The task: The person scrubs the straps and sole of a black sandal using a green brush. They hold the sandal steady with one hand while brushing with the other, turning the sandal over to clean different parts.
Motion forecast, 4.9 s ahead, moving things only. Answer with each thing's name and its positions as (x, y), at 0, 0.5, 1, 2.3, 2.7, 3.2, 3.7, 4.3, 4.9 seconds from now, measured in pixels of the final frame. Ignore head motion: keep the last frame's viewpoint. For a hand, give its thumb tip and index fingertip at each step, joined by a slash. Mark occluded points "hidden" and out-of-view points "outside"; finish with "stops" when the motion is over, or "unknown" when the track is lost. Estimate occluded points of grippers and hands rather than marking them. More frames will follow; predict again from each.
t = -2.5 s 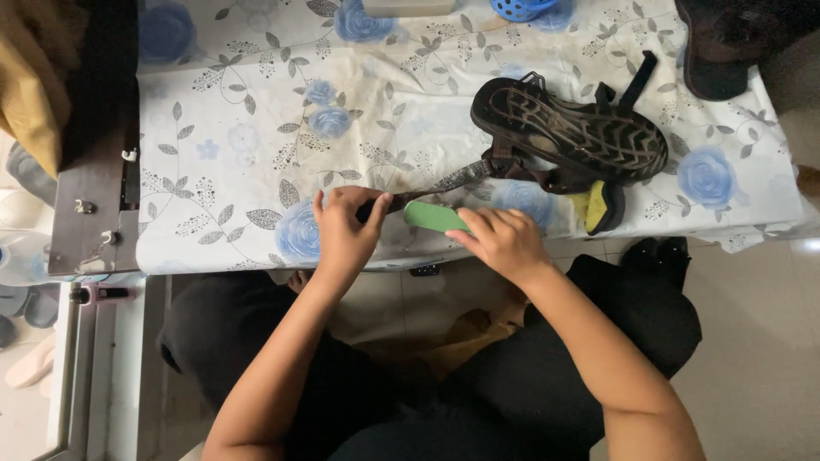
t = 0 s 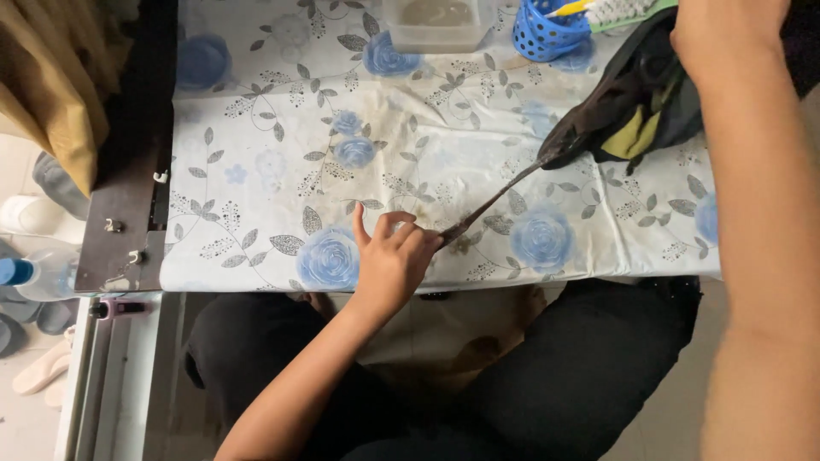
black strapped sandal with yellow-green lining: (624, 100) (587, 138) (588, 139) stops
green scrub brush with white bristles: hidden (632, 158) (478, 211) (495, 202) (470, 224) (469, 222) (505, 188) (461, 228) (470, 217)
left hand: (435, 234)/(428, 241) (398, 240)/(408, 237) (408, 248)/(412, 245) (405, 252)/(411, 252) (404, 251)/(411, 251) (404, 253)/(410, 251) stops

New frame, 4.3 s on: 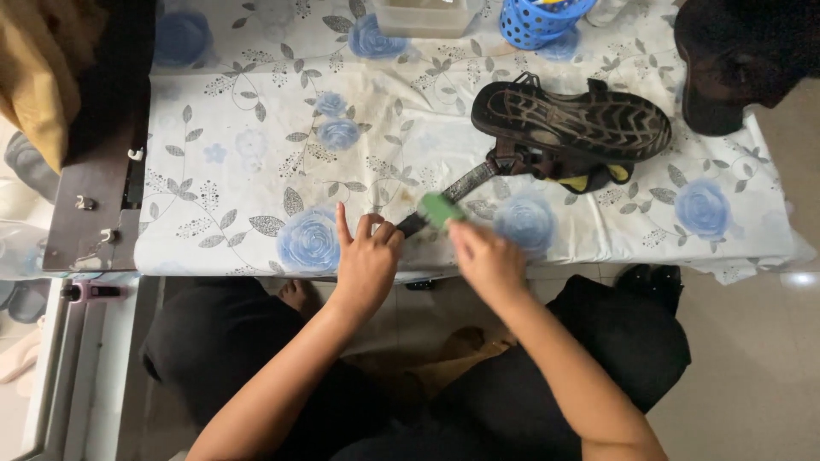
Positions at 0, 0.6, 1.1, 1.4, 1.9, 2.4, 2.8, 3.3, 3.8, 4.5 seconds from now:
green scrub brush with white bristles: (445, 214) (453, 202) (457, 205) (435, 227) (490, 186) (469, 194) (444, 209) (447, 204) (490, 173) (488, 166)
right hand: (458, 232)/(456, 225) (457, 228)/(452, 221) (471, 225)/(467, 219) (456, 240)/(451, 235) (489, 216)/(487, 204) (472, 226)/(467, 217) (454, 233)/(447, 225) (462, 225)/(456, 217) (485, 204)/(480, 194) (485, 197)/(482, 187)

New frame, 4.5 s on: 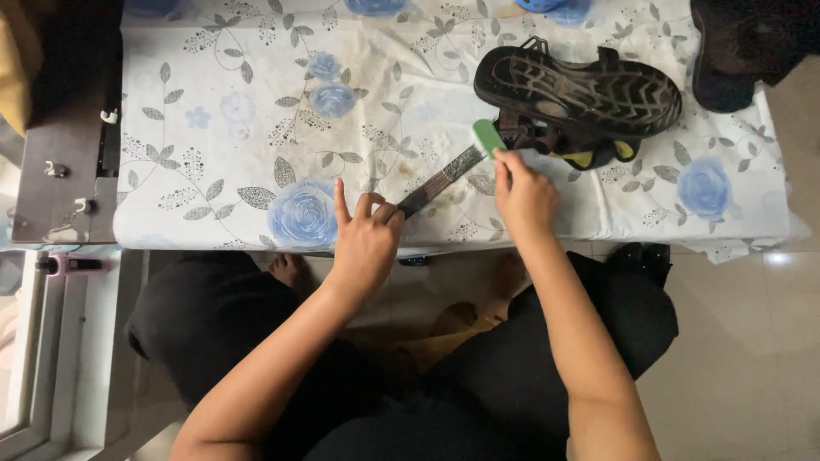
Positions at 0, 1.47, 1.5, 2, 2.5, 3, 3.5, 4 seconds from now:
green scrub brush with white bristles: (492, 141) (477, 165) (490, 155) (468, 168) (426, 210) (501, 157) (472, 162) (423, 207)
right hand: (487, 174)/(484, 164) (473, 200)/(469, 188) (487, 190)/(483, 176) (470, 199)/(464, 191) (444, 232)/(438, 222) (498, 187)/(495, 180) (470, 193)/(467, 184) (447, 224)/(442, 216)

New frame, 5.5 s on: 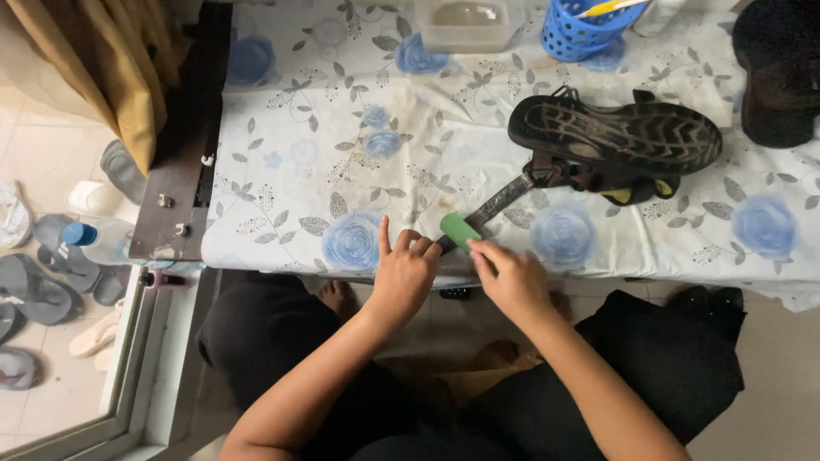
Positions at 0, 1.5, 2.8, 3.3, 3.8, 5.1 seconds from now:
black strapped sandal with yellow-green lining: (612, 143) (611, 148) (605, 148) (607, 145) (600, 156) (659, 120)
green scrub brush with white bristles: (463, 233) (489, 215) (483, 217) (524, 180) (633, 167) (806, 0)
left hand: (430, 260)/(434, 258) (429, 262)/(433, 262) (431, 259)/(434, 261) (431, 260)/(435, 258) (440, 248)/(441, 244) (446, 250)/(442, 249)
right hand: (483, 250)/(479, 244) (493, 243)/(489, 235) (494, 234)/(493, 228) (526, 208)/(526, 199) (620, 184)/(647, 167) (759, 4)/outside

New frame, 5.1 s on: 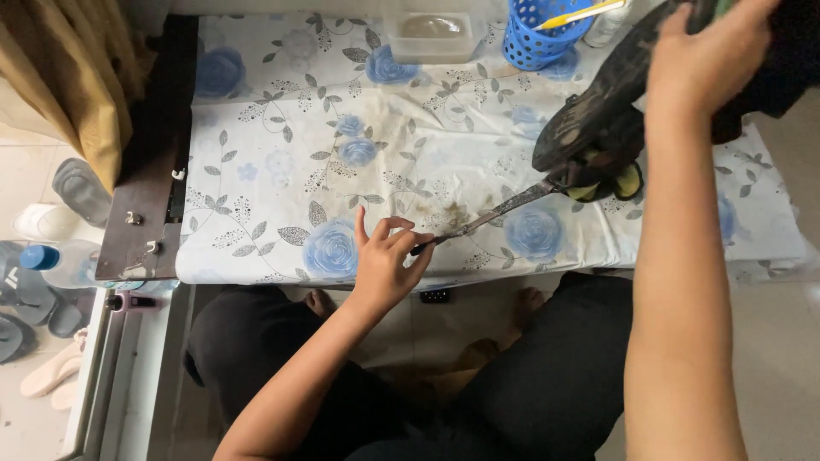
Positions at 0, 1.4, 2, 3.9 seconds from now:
black strapped sandal with yellow-green lining: (612, 113) (490, 136) (489, 138) (485, 127)
green scrub brush with white bristles: (724, 8) (443, 242) (475, 205) hidden
left hand: (429, 243)/(425, 242) (405, 268)/(397, 269) (408, 274)/(399, 275) (430, 237)/(416, 224)
right hand: (688, 11)/outside (459, 252)/(475, 243) (478, 222)/(498, 223) (528, 74)/(558, 66)

